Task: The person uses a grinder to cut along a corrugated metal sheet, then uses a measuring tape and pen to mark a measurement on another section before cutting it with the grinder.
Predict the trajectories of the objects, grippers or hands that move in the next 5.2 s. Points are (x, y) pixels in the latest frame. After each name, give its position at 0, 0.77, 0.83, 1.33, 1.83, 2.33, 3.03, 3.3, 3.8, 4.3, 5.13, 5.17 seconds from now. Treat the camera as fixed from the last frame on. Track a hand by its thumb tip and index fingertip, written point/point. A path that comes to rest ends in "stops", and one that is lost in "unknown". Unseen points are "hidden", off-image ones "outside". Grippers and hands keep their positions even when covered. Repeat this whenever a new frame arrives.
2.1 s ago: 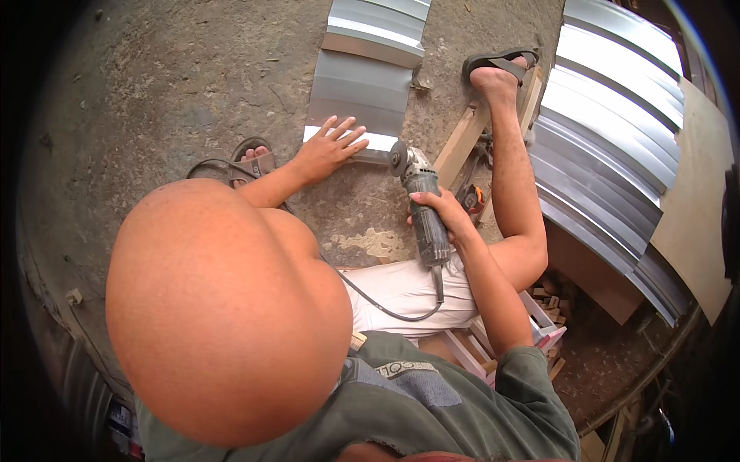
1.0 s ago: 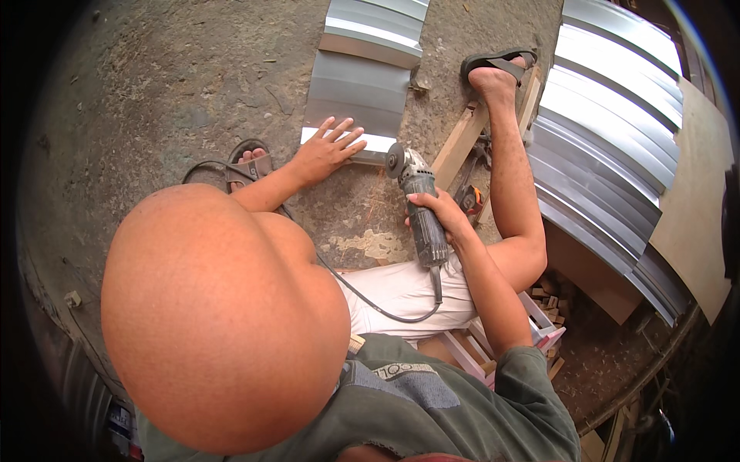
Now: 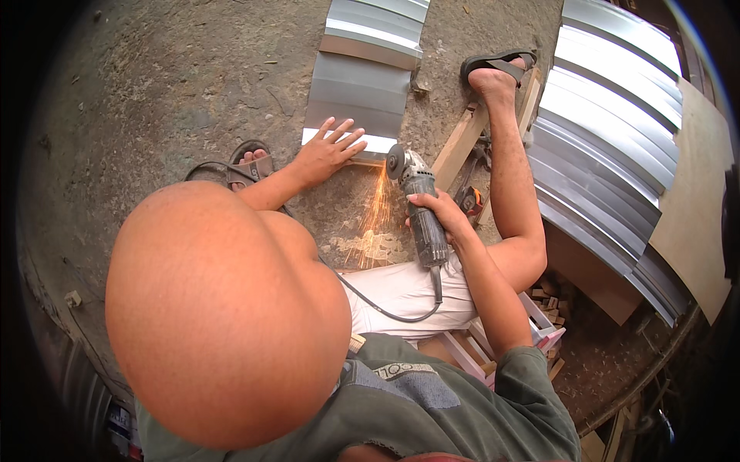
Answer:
corded angle grinder: (421, 203) (420, 201) (420, 201) (422, 196) (423, 189) (423, 187) (422, 184) (423, 184) (423, 185) (424, 194) (435, 193) (435, 192)
right hand: (413, 196)/(414, 198) (413, 195)/(414, 196) (413, 194)/(414, 196) (414, 189)/(414, 192) (414, 180)/(415, 184) (414, 178)/(415, 183) (413, 176)/(415, 181) (413, 176)/(415, 180) (414, 177)/(415, 181) (415, 187)/(415, 189) (429, 186)/(427, 186) (431, 185)/(428, 186)

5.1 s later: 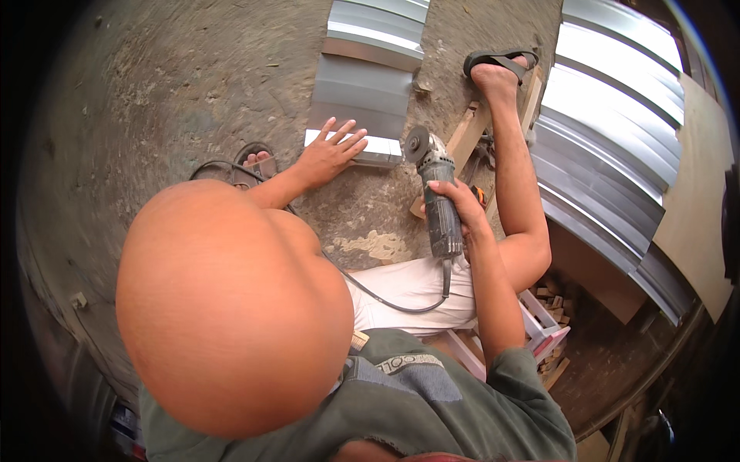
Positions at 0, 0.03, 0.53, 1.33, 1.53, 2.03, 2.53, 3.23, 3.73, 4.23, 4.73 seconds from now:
corded angle grinder: (438, 191) (439, 190) (472, 180) (482, 176) stops
left hand: (351, 162)/(366, 140) (351, 162)/(365, 140) (304, 156)/(307, 122) (281, 185)/(283, 166) (280, 187)/(281, 170) (279, 184)/(282, 162) (317, 177)/(338, 143) (317, 178)/(337, 139) (287, 190)/(270, 153) (274, 185)/(260, 153) (270, 175)/(259, 148)
right hand: (433, 184)/(431, 184) (434, 183)/(431, 184) (479, 163)/(460, 167) (497, 167)/(469, 161) (494, 167)/(468, 162) (491, 165)/(466, 162) (490, 165)/(467, 166) (486, 163)/(467, 165) (493, 165)/(470, 163) stops

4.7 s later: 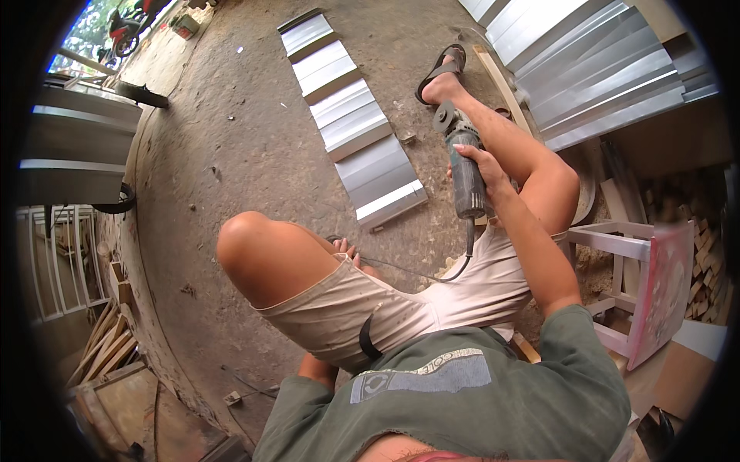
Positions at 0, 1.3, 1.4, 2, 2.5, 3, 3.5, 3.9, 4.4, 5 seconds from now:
corded angle grinder: (464, 159) (472, 139) (471, 138) (493, 141) (490, 136) (486, 136) (481, 132) stops
left hand: (350, 255)/(334, 241) (232, 150)/(226, 128) (260, 142)/(253, 125) (347, 212)/(322, 219) (187, 301)/(181, 314) (336, 244)/(330, 232) (403, 231)/(392, 203) (401, 227)/(391, 200) (394, 217)/(391, 201) (392, 211)/(386, 202)
right hand: (458, 147)/(453, 159) (479, 119)/(456, 129) (480, 119)/(457, 126) (502, 117)/(475, 128) (502, 112)/(478, 121) (497, 112)/(470, 125) (489, 115)/(467, 127) stops

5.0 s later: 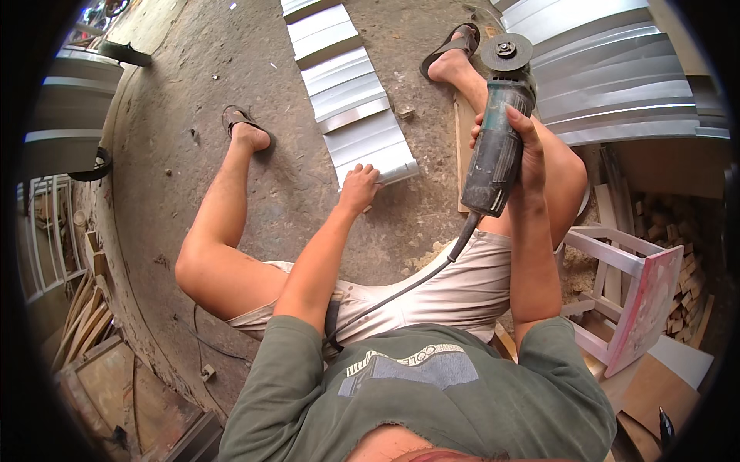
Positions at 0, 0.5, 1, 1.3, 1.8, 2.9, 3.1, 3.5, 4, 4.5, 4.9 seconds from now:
corded angle grinder: (499, 127) (495, 130) (463, 127) (449, 117) (448, 129) (436, 153) (436, 156) (434, 155) (433, 154) (434, 141) (431, 149)
narrow corrugated metal strip: (342, 83) (357, 115) stops
left hand: (382, 187)/(376, 177) (399, 233)/(390, 220) (477, 193)/(480, 188) (464, 186)/(471, 181) (467, 191)/(470, 186) (380, 152)/(376, 133) stops
right hand: (512, 109)/(485, 114) (502, 110)/(478, 118) (465, 116)/(458, 121) (479, 93)/(433, 102) (473, 110)/(433, 120) (422, 153)/(432, 151) (423, 154)/(433, 153) (421, 154)/(432, 153) (420, 154)/(429, 153) (421, 138)/(430, 139) (416, 145)/(427, 144)

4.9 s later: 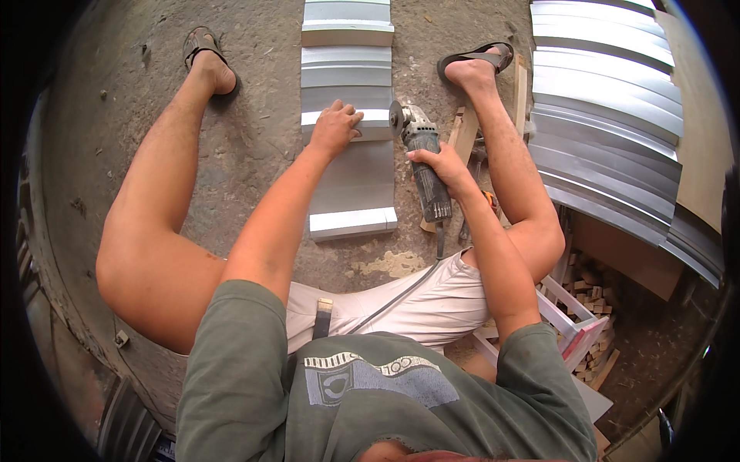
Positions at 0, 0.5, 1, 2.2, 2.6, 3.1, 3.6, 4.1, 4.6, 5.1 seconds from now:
corded angle grinder: (424, 162) (423, 164) (423, 164) (423, 164) (422, 164) (423, 164) (424, 164) (422, 155) (423, 152) (423, 142)
right hand: (412, 154)/(420, 153) (410, 158)/(417, 157) (409, 158)/(418, 157) (411, 157)/(418, 157) (410, 157)/(418, 157) (409, 158)/(417, 160) (410, 160)/(416, 161) (409, 150)/(415, 153) (410, 145)/(415, 151) (411, 133)/(415, 141)

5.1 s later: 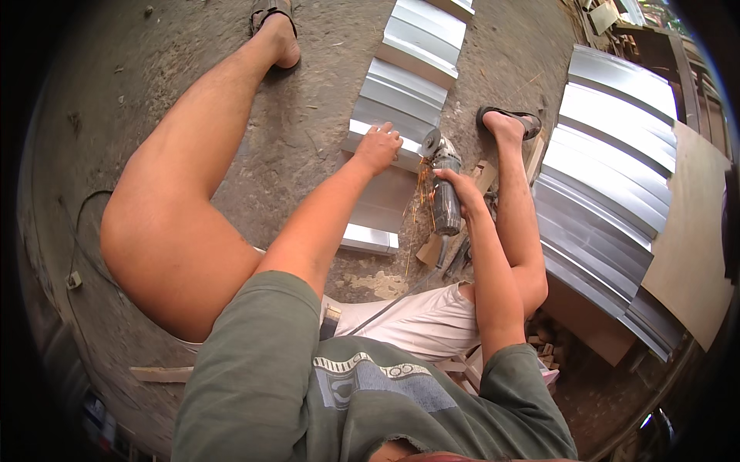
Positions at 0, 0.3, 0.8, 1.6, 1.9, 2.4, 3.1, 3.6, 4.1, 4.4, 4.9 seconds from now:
corded angle grinder: (445, 181) (446, 181) (446, 181) (442, 200) (443, 201) (438, 205) (435, 209) (434, 210) (464, 214) (479, 188) (426, 124)
left hand: (392, 159)/(396, 144) (393, 159)/(397, 145) (395, 158)/(396, 146) (391, 157)/(395, 142) (392, 157)/(396, 142) (392, 157)/(393, 143) (389, 157)/(396, 140) (389, 157)/(395, 140) (390, 143)/(393, 126) (457, 166)/(429, 171) (428, 160)/(406, 138)
right hand: (438, 171)/(437, 178) (438, 172)/(438, 179) (437, 172)/(439, 180) (435, 192)/(437, 197) (436, 193)/(437, 198) (431, 197)/(433, 200) (427, 201)/(429, 206) (427, 202)/(430, 207) (465, 199)/(456, 202) (485, 179)/(470, 175) (501, 171)/(481, 165)

